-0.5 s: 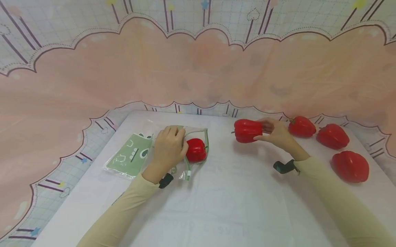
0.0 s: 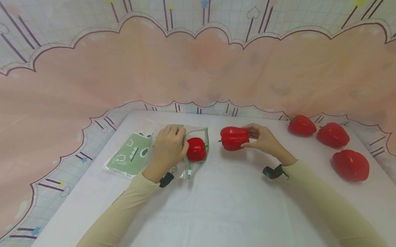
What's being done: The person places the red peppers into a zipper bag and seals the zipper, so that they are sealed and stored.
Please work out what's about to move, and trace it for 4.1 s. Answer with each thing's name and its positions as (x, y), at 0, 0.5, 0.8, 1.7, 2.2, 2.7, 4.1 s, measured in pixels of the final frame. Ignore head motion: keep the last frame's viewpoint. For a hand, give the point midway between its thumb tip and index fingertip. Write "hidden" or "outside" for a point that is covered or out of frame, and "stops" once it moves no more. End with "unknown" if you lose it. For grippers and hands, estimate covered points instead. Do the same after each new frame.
red bell pepper: (235, 139) (225, 145) (221, 147) (209, 147) (202, 145) (198, 142) (191, 147)
right hand: (237, 137) (227, 143) (224, 145) (211, 145) (204, 143) (199, 141) (195, 146)

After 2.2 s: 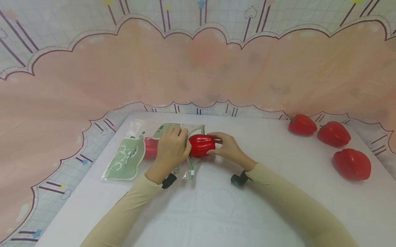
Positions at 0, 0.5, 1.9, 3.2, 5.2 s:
red bell pepper: (202, 145) (197, 143) (190, 148) stops
right hand: (203, 143) (198, 141) (194, 146) (233, 131) (321, 134)

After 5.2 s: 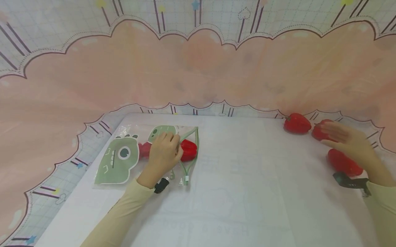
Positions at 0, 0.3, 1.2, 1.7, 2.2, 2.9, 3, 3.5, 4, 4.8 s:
red bell pepper: (345, 162) (345, 162) (345, 162) (345, 162) (343, 160) (337, 158) (337, 158) (336, 157) (335, 156) (332, 152)
right hand: (315, 132) (324, 134) (351, 146) (353, 154) (349, 155) (341, 156) (341, 156) (342, 160) (340, 159) (340, 153)

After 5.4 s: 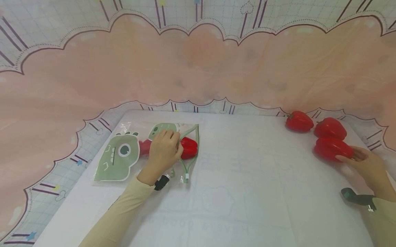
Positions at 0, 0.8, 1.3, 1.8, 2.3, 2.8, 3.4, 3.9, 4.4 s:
red bell pepper: (334, 150) (324, 143) (308, 137) (287, 135) (266, 136) (251, 140) (234, 142) (221, 144) (213, 147)
right hand: (341, 150) (329, 142) (314, 136) (291, 133) (269, 134) (252, 138) (235, 139) (222, 142) (214, 143)

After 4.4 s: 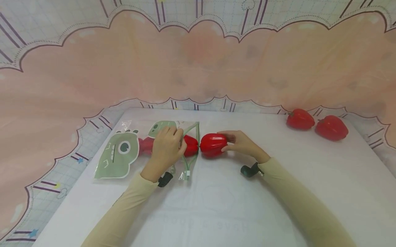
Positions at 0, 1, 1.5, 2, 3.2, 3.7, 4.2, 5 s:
red bell pepper: (189, 145) (187, 146) (187, 147) (186, 150) (176, 162) hidden hidden hidden
red bell pepper: (213, 145) (205, 144) (206, 135) (201, 139) (191, 143) stops
red bell pepper: (145, 145) (145, 145) (145, 145) (145, 145) (139, 139) (137, 139) (140, 137) (140, 137)
right hand: (215, 142) (206, 141) (207, 133) (202, 136) (191, 137) (189, 136) (190, 137) (204, 131)

